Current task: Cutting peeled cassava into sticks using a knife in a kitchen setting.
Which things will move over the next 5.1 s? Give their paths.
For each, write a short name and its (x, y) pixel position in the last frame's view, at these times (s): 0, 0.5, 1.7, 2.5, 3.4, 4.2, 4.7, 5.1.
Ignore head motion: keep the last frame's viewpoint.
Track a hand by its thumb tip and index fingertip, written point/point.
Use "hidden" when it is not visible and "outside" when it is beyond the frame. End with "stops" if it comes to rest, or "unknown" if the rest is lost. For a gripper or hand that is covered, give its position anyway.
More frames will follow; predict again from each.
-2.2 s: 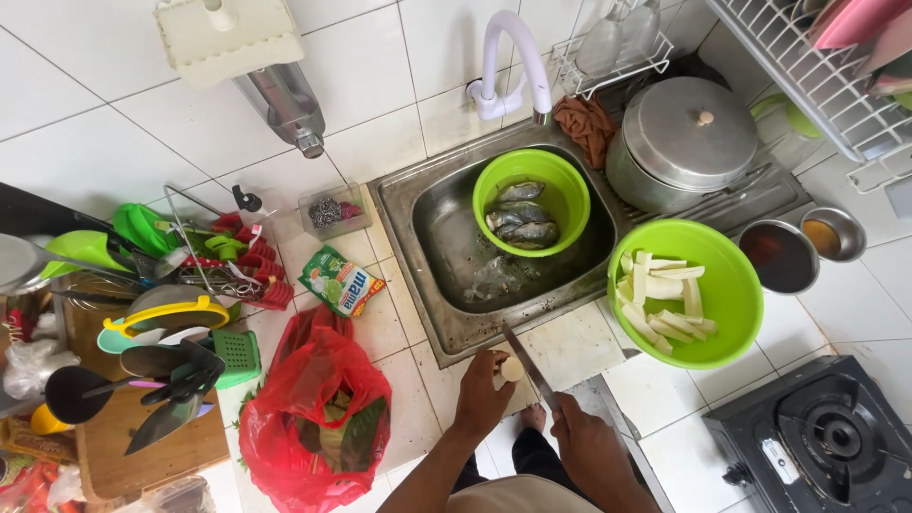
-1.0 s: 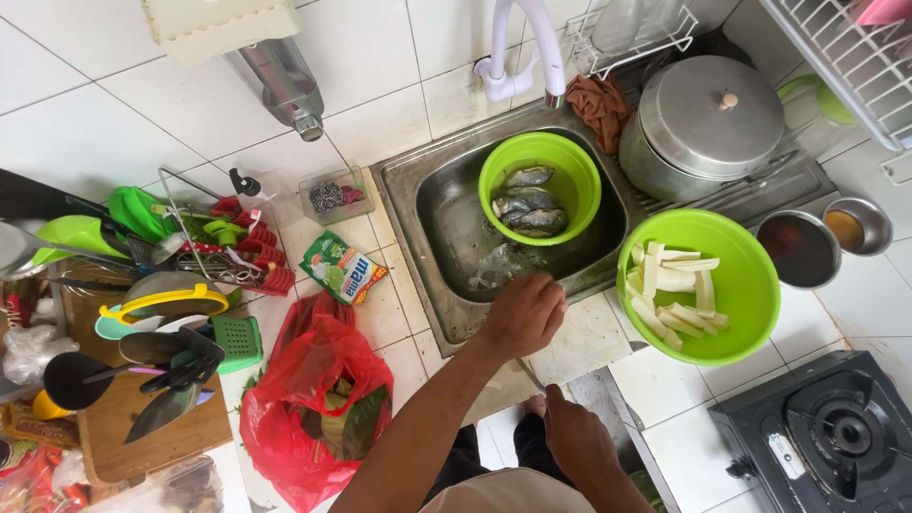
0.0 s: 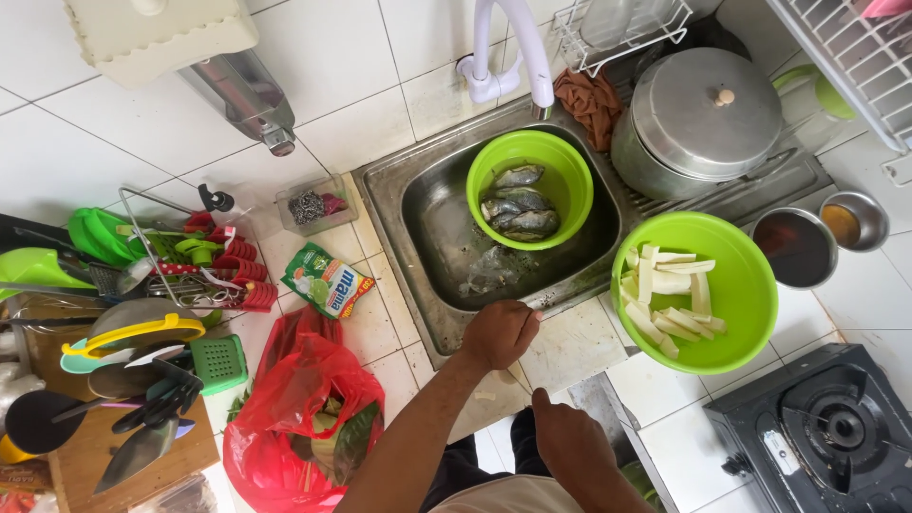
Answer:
broad-bladed kitchen knife: (519, 380) (518, 379) (533, 390) (520, 382) (510, 389) (493, 387) (484, 389) (475, 392)
peeled cassava chunk: hidden hidden hidden hidden (507, 375) (463, 387) stops
left hand: (539, 314)/(517, 339) (540, 317)/(518, 341) (551, 350)/(547, 354) (518, 385)/(520, 359) (501, 384)/(502, 351) (468, 393)/(461, 383) (469, 391)/(466, 373) (469, 396)/(464, 374)
right hand: (555, 426)/(545, 407) (551, 427)/(543, 402) (543, 428)/(538, 404) (536, 415)/(532, 402) (530, 421)/(525, 404) (522, 420)/(516, 408) (507, 426)/(503, 412) (499, 424)/(499, 413)

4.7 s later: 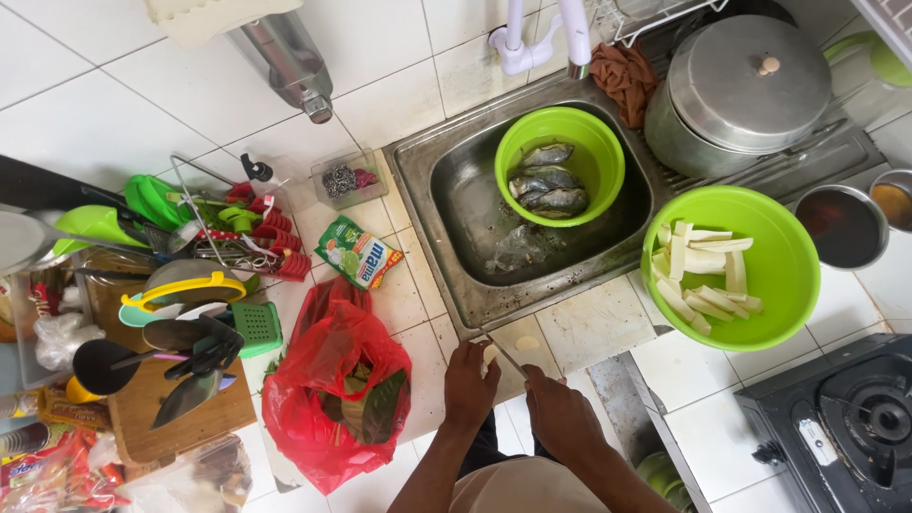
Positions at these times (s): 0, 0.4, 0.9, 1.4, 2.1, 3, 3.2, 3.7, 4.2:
peeled cassava chunk: (489, 355) (489, 359) (490, 359) (432, 331) hidden hidden hidden hidden (483, 340)
left hand: (492, 360)/(490, 342) (492, 366)/(487, 344) (491, 366)/(485, 345) (437, 322)/(437, 317) (501, 308)/(499, 309) (496, 359)/(494, 343) (505, 351)/(492, 348) (509, 353)/(488, 357) (494, 341)/(471, 337)
right hand: (530, 392)/(526, 379) (523, 390)/(522, 380) (520, 389)/(523, 387) (528, 399)/(524, 387) (532, 394)/(522, 379) (524, 396)/(515, 378) (526, 400)/(515, 376) (505, 386)/(507, 385) (517, 378)/(520, 373)

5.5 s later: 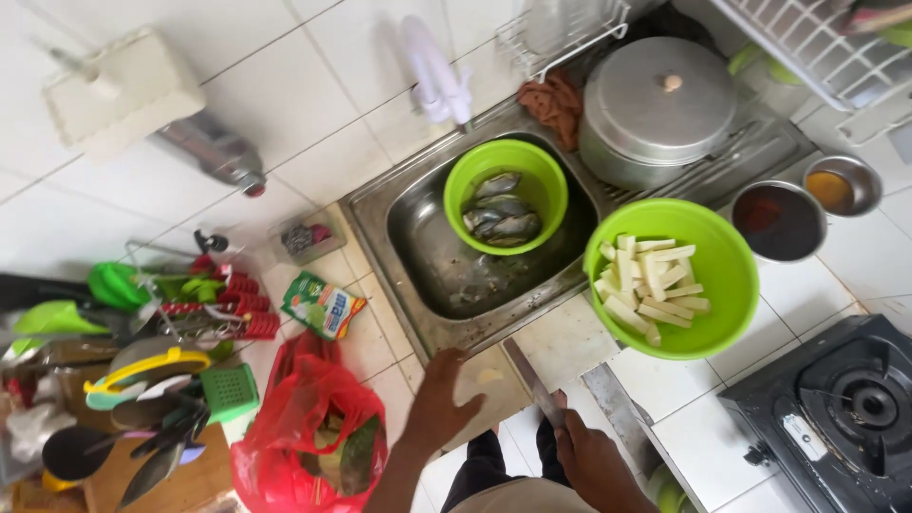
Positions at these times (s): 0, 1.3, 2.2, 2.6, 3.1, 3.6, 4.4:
broad-bladed kitchen knife: (532, 379) (487, 385) (497, 392) (499, 387) (506, 388) (511, 393) (546, 380)
half-round cassava piece: (489, 376) (465, 389) hidden hidden (482, 383) (499, 379) (504, 334)
left hand: (482, 395)/(471, 355) (459, 397)/(467, 381) (489, 335)/(485, 336) (490, 330)/(487, 332) (491, 330)/(488, 344) (493, 368)/(482, 367) (500, 334)/(490, 325)
right hand: (559, 435)/(561, 408) (518, 424)/(518, 423) (523, 420)/(521, 414) (528, 420)/(521, 402) (526, 415)/(519, 391) (527, 418)/(521, 392) (577, 422)/(575, 413)

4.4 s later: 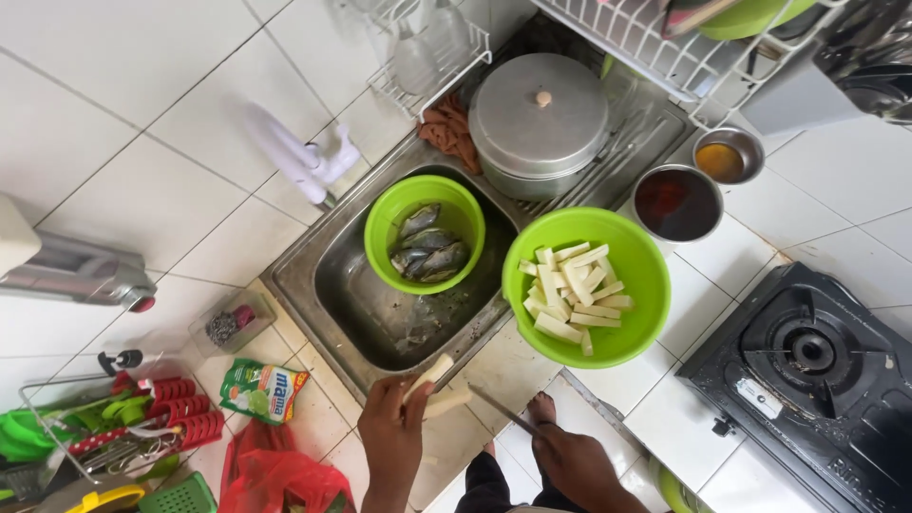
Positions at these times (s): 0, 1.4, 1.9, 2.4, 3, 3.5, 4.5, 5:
broad-bladed kitchen knife: (502, 409) (603, 320) (523, 353) (523, 358) (523, 326) (548, 317) (664, 293) (452, 439)
green bowl of cassava sticks: (587, 286) (490, 374) (443, 407) (441, 417) (459, 404) (472, 391) (547, 317) (543, 319)
thick cassava stick: hidden hidden hidden hidden hidden hidden (441, 444) (408, 433)
left hand: (429, 387)/(419, 379) (427, 426)/(433, 419) (382, 465)/(384, 484) (378, 476)/(380, 454) (445, 431)/(446, 401) (468, 409)/(464, 408) (447, 445)/(437, 437) (422, 465)/(412, 428)
right hand: (539, 445)/(537, 435) (559, 375)/(570, 360) (495, 412)/(509, 375) (500, 420)/(516, 388) (506, 388)/(517, 357) (523, 374)/(534, 350) (618, 343)/(660, 326) (502, 484)/(493, 466)

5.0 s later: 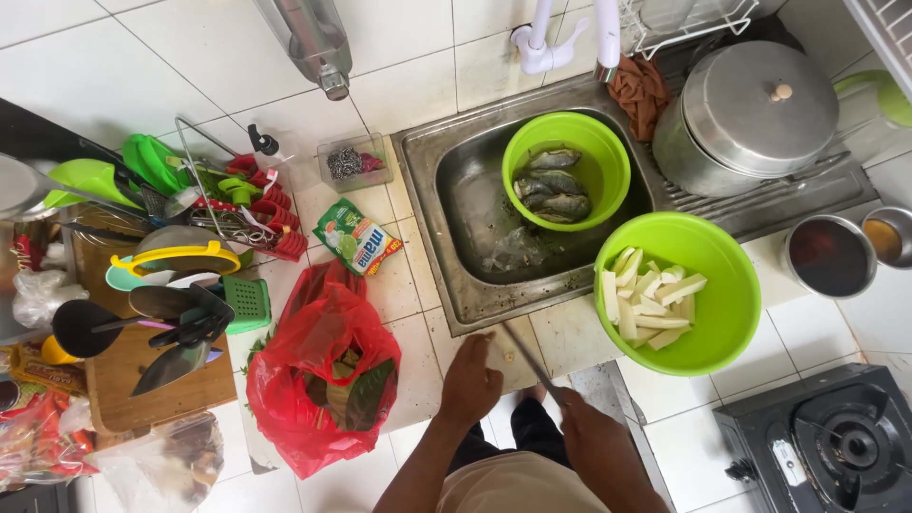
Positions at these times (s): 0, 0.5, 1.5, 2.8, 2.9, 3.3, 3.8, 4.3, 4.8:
broad-bladed kitchen knife: (529, 359) (520, 371) (519, 372) (514, 365) (511, 358) (521, 356) (538, 357) (561, 360) (468, 364)
thick cassava stick: (487, 336) hidden hidden hidden hidden (514, 352) (484, 329) (476, 346) (481, 340)
left hand: (490, 368)/(493, 333) (522, 313)/(521, 314) (528, 317)/(516, 322) (513, 308)/(512, 299) (500, 315)/(499, 305) (500, 360)/(519, 358) (482, 321)/(485, 298) (477, 330)/(493, 321) (460, 344)/(467, 340)
right hand: (566, 416)/(558, 399) (536, 400)/(536, 385) (534, 398)/(535, 392) (532, 395)/(529, 374) (532, 384)/(531, 375) (537, 383)/(532, 376) (551, 439)/(550, 419) (547, 406)/(535, 423) (502, 393)/(507, 356)

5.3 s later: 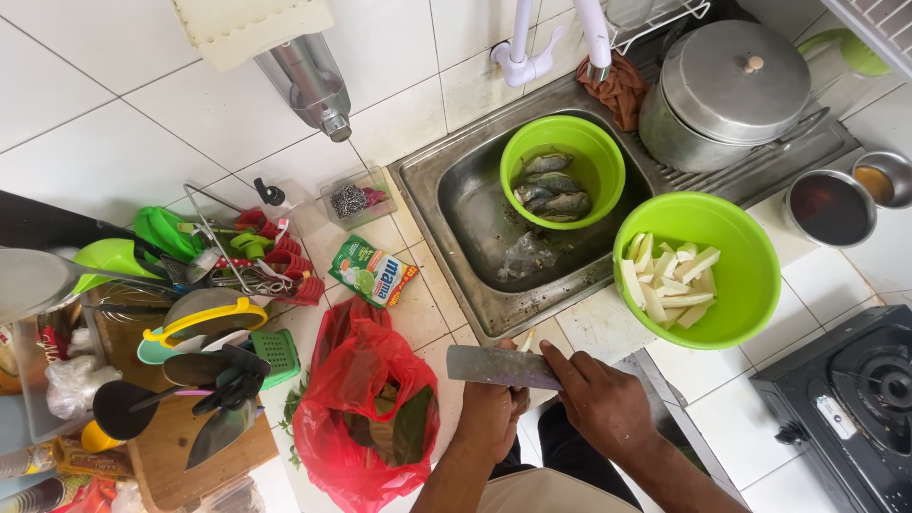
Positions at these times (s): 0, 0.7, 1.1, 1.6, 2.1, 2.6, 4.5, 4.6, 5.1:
broad-bladed kitchen knife: (502, 368) (464, 364) (490, 395) (536, 315) (564, 420) (609, 465) hidden hidden hidden
thick cassava stick: (526, 341) (484, 334) (489, 348) (495, 365) (548, 500) outside hidden hidden hidden
left hand: (512, 346)/(510, 367) (473, 345)/(469, 370) (489, 367)/(502, 394) (479, 360)/(491, 379) (562, 487)/(567, 488) outside/(583, 496) unknown
right hand: (558, 376)/(545, 344) (525, 359)/(504, 334) (548, 408)/(506, 339) (533, 366)/(523, 344) (553, 476)/(550, 463) (614, 509)/(588, 484) unknown

